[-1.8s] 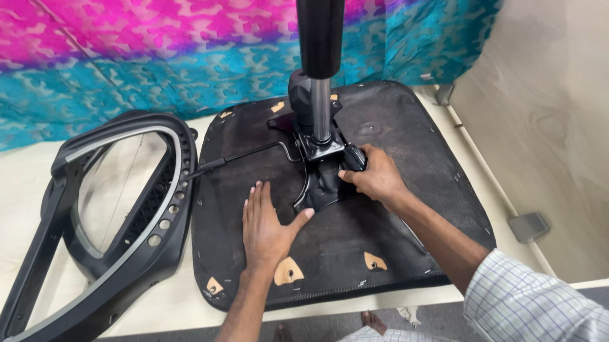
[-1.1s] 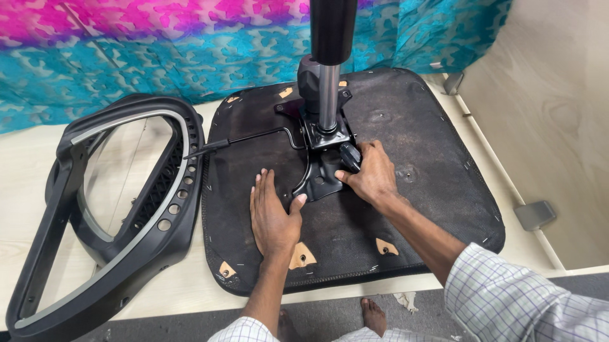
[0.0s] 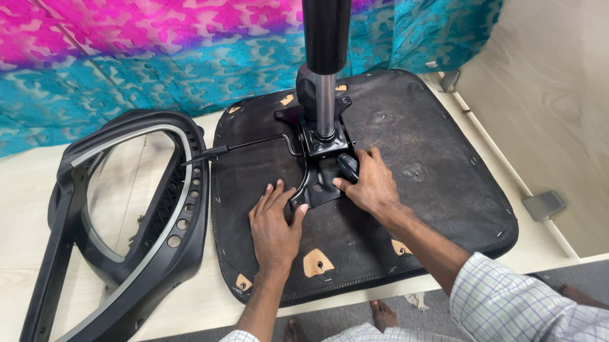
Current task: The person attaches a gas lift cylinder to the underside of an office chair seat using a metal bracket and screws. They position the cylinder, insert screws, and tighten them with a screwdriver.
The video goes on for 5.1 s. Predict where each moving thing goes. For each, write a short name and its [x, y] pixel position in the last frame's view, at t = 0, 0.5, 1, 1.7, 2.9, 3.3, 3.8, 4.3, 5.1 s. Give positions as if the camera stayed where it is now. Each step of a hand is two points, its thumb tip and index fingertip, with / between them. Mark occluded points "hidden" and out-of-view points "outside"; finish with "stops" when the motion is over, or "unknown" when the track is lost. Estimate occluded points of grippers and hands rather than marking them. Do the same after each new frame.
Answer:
black-handled screwdriver: [349, 168] [353, 174] [355, 182] [376, 109] [390, 112] [395, 88] [373, 45] [377, 53] [373, 74]
left hand: [305, 208]/[293, 192] [310, 209]/[295, 193] [295, 203]/[297, 201] [295, 203]/[297, 201] [355, 188]/[290, 178] [375, 194]/[296, 187] [356, 191]/[295, 178] [342, 201]/[287, 167] [317, 203]/[291, 151]
right hand: [333, 184]/[357, 155] [336, 191]/[363, 162] [337, 199]/[365, 171] [333, 87]/[349, 76] [339, 98]/[334, 73] [348, 88]/[330, 64] [328, 25]/[312, 28] [334, 28]/[326, 17] [330, 35]/[337, 22]

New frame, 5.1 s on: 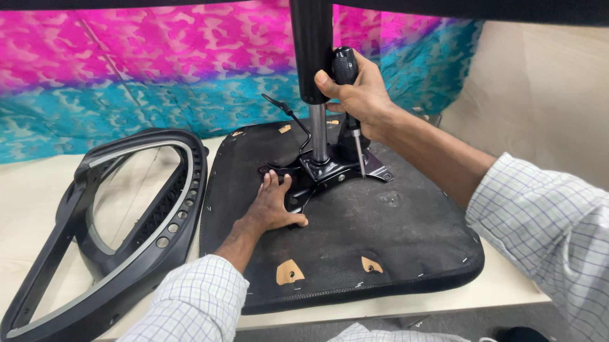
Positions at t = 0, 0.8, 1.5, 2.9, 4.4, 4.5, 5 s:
black-handled screwdriver: [351, 109] [348, 97] [363, 124] [342, 116] [348, 114] stops
left hand: [305, 224]/[285, 175] [283, 226]/[278, 193] [302, 215]/[265, 190] [294, 219]/[273, 190] [297, 228]/[274, 196] [298, 228]/[275, 196] [295, 221]/[273, 198]
right hand: [316, 78]/[323, 69] [317, 80]/[326, 79] [343, 145]/[362, 111] [311, 123]/[327, 125] [315, 123]/[326, 121] [315, 123]/[325, 121] [315, 125]/[319, 120]

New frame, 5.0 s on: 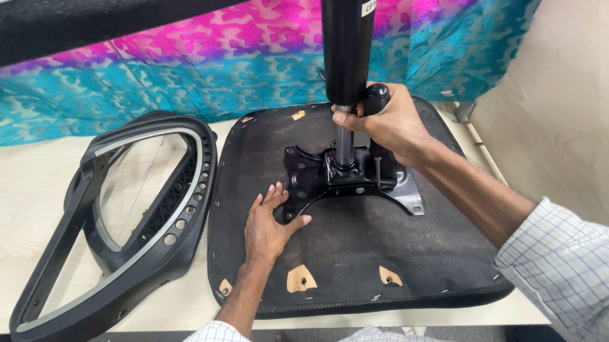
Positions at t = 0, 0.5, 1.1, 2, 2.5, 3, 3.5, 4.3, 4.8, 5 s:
black-handled screwdriver: [377, 106] [372, 110] [408, 129] [470, 174] [458, 165] [460, 161] [413, 181] [403, 172] [433, 246] [428, 249]
right hand: [335, 121]/[341, 114] [332, 117]/[343, 117] [388, 133]/[399, 119] [414, 141]/[420, 127] [402, 144]/[402, 127] [404, 145]/[408, 122] [390, 190]/[414, 153] [388, 178]/[417, 120] [383, 257]/[370, 209] [377, 254]/[368, 217]

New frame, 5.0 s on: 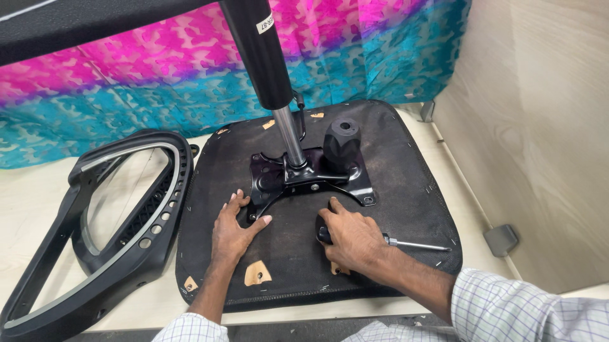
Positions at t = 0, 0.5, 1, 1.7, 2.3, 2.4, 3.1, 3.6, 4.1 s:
black-handled screwdriver: [379, 238] [409, 191] [366, 154] [362, 152] [359, 153] [357, 157] [395, 234] [396, 237] [367, 246]
right hand: [332, 246]/[325, 213] [342, 169]/[366, 125] [343, 167]/[357, 120] [342, 165]/[355, 119] [344, 166]/[359, 120] [346, 168]/[359, 117] [351, 241]/[340, 203] [343, 237]/[342, 204] [304, 251]/[311, 219]

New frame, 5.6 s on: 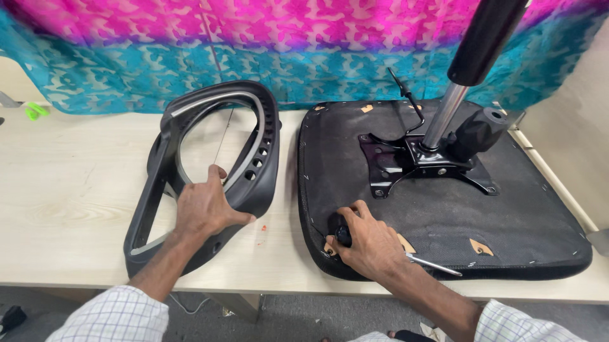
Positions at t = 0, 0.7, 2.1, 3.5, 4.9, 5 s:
black-handled screwdriver: [392, 249] [383, 239] [385, 236] [452, 155] [446, 130] [446, 131]
black armrest with silver trim: [205, 181] [103, 190] [124, 159] stops
black armrest with silver trim: [209, 171] [171, 146] stops
silver screw: hidden [230, 186] [232, 185] [367, 180] [388, 187] [388, 187]
left hand: [252, 219]/[224, 176] [163, 211]/[117, 176] [229, 191]/[237, 181] [377, 183]/[375, 169] [387, 191]/[389, 180] [388, 192]/[389, 182]
right hand: [329, 240]/[344, 214] [321, 233]/[339, 207] [318, 231]/[336, 205] [424, 153]/[434, 150] [438, 125]/[445, 116] [438, 125]/[445, 117]

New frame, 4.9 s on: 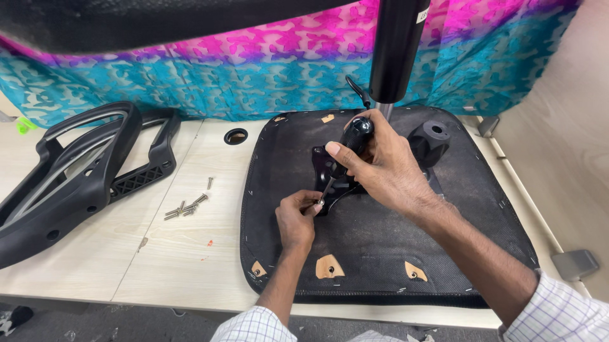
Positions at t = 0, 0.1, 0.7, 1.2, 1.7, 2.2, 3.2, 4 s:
black-handled screwdriver: [347, 150] [347, 151] [348, 153] [348, 151] [346, 150] [340, 148] [338, 154] [332, 147]
right hand: [332, 146]/[352, 134] [332, 146]/[351, 135] [331, 149]/[349, 138] [330, 149]/[349, 141] [329, 146]/[346, 140] [323, 144]/[341, 136] [320, 155]/[336, 143] [316, 150]/[323, 119]

